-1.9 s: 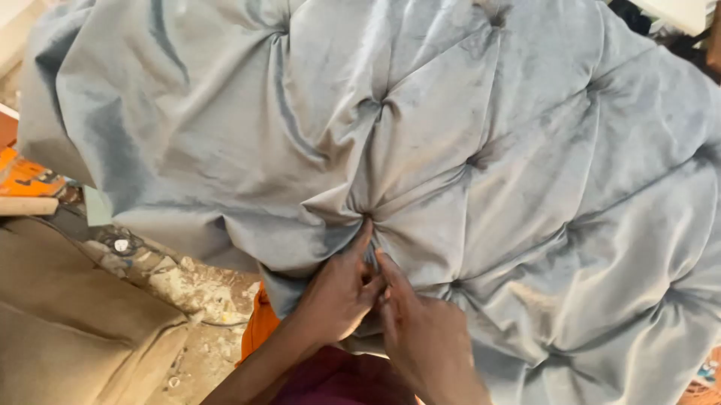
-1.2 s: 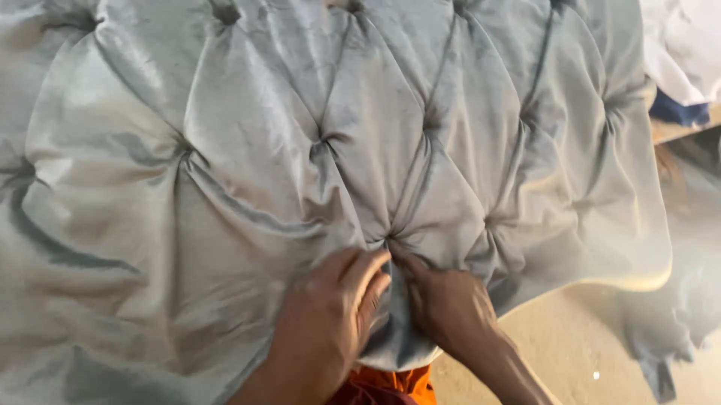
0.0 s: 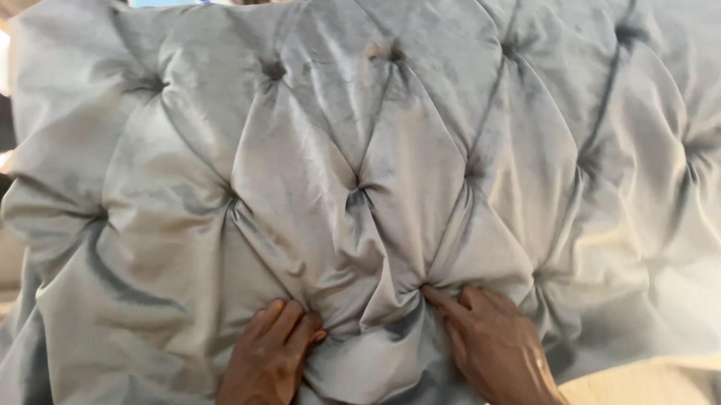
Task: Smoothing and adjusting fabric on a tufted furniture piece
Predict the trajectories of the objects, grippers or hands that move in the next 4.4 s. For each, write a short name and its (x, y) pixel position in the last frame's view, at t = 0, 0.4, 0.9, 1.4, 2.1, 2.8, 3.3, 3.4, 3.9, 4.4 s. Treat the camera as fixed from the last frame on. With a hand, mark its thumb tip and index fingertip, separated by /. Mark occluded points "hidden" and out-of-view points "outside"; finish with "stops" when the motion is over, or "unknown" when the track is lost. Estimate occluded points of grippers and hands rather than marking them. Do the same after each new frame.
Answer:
grey velvet upholstery fabric: (360, 197) (354, 204) (358, 177) (364, 172) (365, 159) (371, 160) (360, 170) (363, 167) (364, 156) (388, 153)
left hand: (324, 333)/(316, 322) (259, 349)/(258, 333) (383, 251)/(383, 249) (404, 247)/(382, 243) (364, 207)/(367, 210) (368, 222)/(356, 216) (395, 236)/(372, 244) (398, 231)/(376, 236) (367, 207)/(349, 225) (368, 194)/(347, 205)
right hand: (447, 324)/(424, 289) (427, 326)/(428, 290) (418, 302)/(423, 304) (447, 330)/(433, 312) (432, 322)/(422, 305) (432, 337)/(424, 289) (409, 285)/(418, 277) (414, 285)/(418, 283) (411, 289)/(421, 287) (416, 288)/(427, 283)

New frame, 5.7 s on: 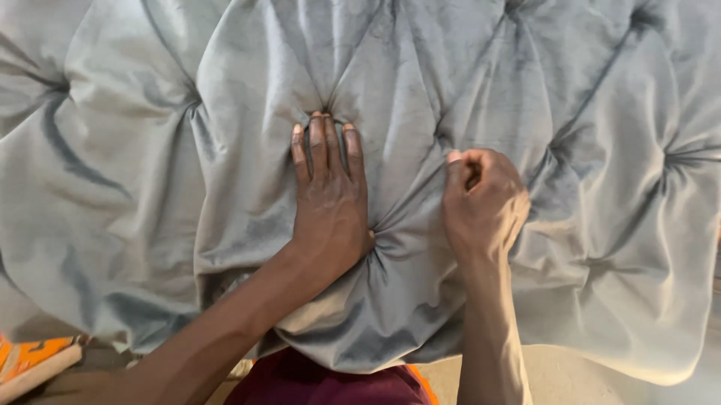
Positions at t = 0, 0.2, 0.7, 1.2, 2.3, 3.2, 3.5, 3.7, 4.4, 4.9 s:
grey velvet upholstery fabric: (377, 152) (376, 153) (351, 112) (363, 163) (341, 141) (383, 156) (380, 156) (372, 155) (348, 154) (348, 146)
left hand: (372, 234)/(348, 129) (372, 235)/(349, 127) (447, 156)/(428, 163) (440, 158)/(421, 158) (398, 177)/(440, 142) (482, 255)/(481, 239) (467, 254)/(481, 244) (468, 258)/(490, 243) (393, 247)/(392, 239) (378, 249)/(370, 231)
right hand: (459, 156)/(462, 165) (451, 157)/(463, 178) (443, 181)/(447, 182) (448, 200)/(458, 198) (458, 296)/(484, 258) (557, 384)/outside (488, 304)/(485, 264) (489, 311)/(470, 261) (495, 286)/(476, 256) (502, 295)/(481, 253)

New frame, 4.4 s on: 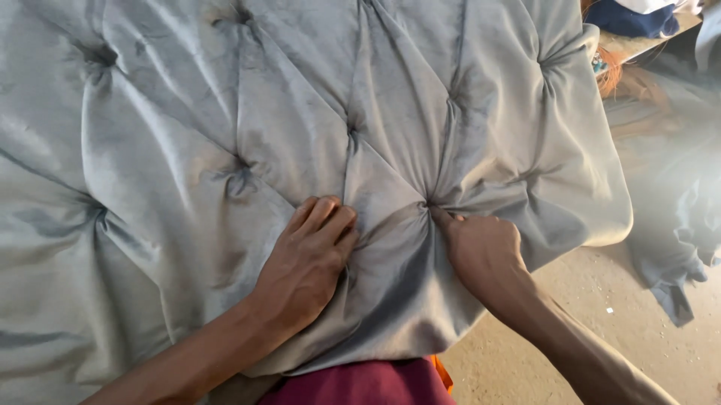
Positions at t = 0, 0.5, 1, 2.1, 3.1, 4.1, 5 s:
grey velvet upholstery fabric: (276, 180) (272, 173) (287, 170) (269, 168) (261, 172) (251, 173) (258, 175)
left hand: (354, 246)/(351, 239) (344, 253)/(330, 239) (396, 247)/(395, 195) (392, 188)/(388, 179) (373, 165)/(355, 136) (336, 250)/(352, 171) (348, 210)/(361, 162)
right hand: (459, 229)/(433, 212) (467, 236)/(434, 208) (492, 333)/(473, 314) (421, 248)/(431, 217) (449, 257)/(419, 218) (453, 242)/(429, 216) (447, 254)/(421, 220)

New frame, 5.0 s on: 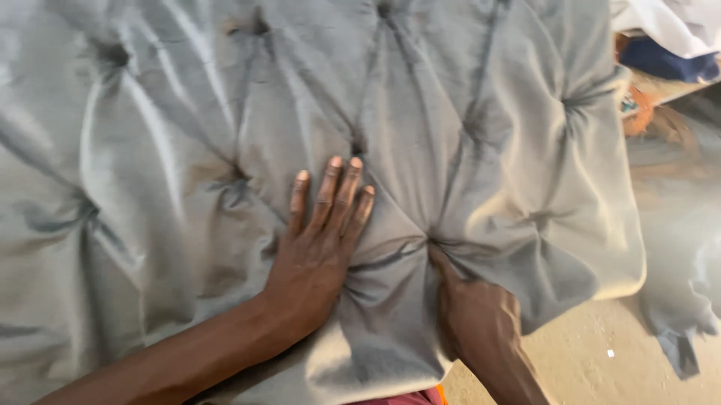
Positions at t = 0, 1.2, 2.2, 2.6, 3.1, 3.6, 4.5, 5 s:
grey velvet upholstery fabric: (265, 186) (383, 144) (381, 193) (371, 189) (372, 192) (396, 213) (368, 186) (382, 197)
left hand: (351, 234)/(371, 188) (484, 195)/(506, 172) (497, 176)/(485, 173) (484, 143)/(482, 146) (478, 144)/(461, 151) (472, 134)/(456, 150) (518, 222)/(470, 139) (505, 219)/(459, 135)
right hand: (449, 287)/(426, 247) (558, 241)/(558, 237) (569, 241)/(563, 236) (542, 254)/(530, 223) (499, 180)/(499, 180) (543, 222)/(543, 222) (618, 283)/(630, 277) (637, 287)/(703, 272)

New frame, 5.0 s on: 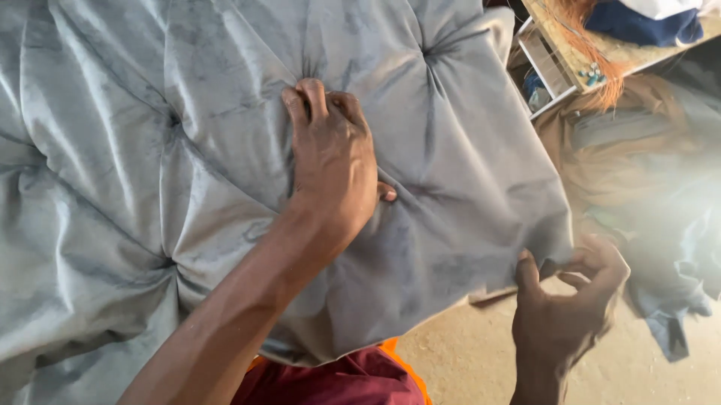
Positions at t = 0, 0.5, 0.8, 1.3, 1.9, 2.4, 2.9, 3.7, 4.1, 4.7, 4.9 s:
grey velvet upholstery fabric: (237, 169) (236, 157) (234, 165) (246, 165) (251, 172) (242, 161) (231, 168) (232, 159) (224, 159) (229, 181) (233, 184)
left hand: (396, 191)/(328, 98) (395, 200)/(322, 98) (343, 135)/(323, 101) (395, 184)/(322, 96) (376, 176)/(329, 95) (376, 189)/(327, 92) (379, 160)/(330, 83) (384, 296)/(351, 280) (397, 304)/(380, 299) (403, 335)/(394, 336) (390, 260)/(389, 253)
right hand: (526, 258)/(589, 239) (442, 236)/(412, 200) (443, 216)/(404, 192) (474, 165)/(462, 151) (410, 155)/(405, 145) (427, 98)/(423, 97) (424, 188)/(414, 182) (425, 191)/(397, 179) (421, 187)/(393, 173) (430, 193)/(394, 178) (429, 196)/(398, 180)

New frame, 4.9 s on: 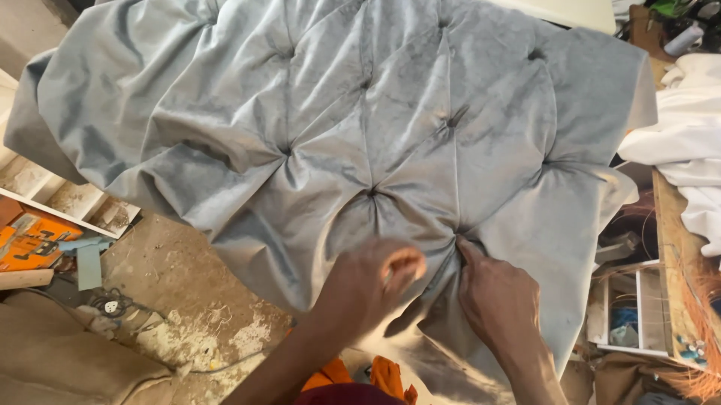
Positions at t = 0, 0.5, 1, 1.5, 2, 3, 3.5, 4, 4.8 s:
grey velvet upholstery fabric: (355, 152) (347, 134) (346, 130) (346, 116) (353, 122) (359, 119) (363, 117) (359, 123) (325, 114)
left hand: (417, 266)/(418, 264) (437, 157)/(430, 144) (445, 155)/(435, 145) (439, 147)/(432, 147) (436, 143)/(429, 146) (436, 144)/(434, 143) (441, 142)/(450, 119) (449, 135)/(442, 138) (349, 150)/(364, 131)
right hand: (475, 265)/(458, 240) (467, 186)/(462, 176) (450, 134)/(445, 124) (452, 142)/(444, 136) (455, 148)/(447, 139) (464, 147)/(454, 142) (442, 155)/(444, 162) (453, 264)/(447, 234) (452, 280)/(463, 259)

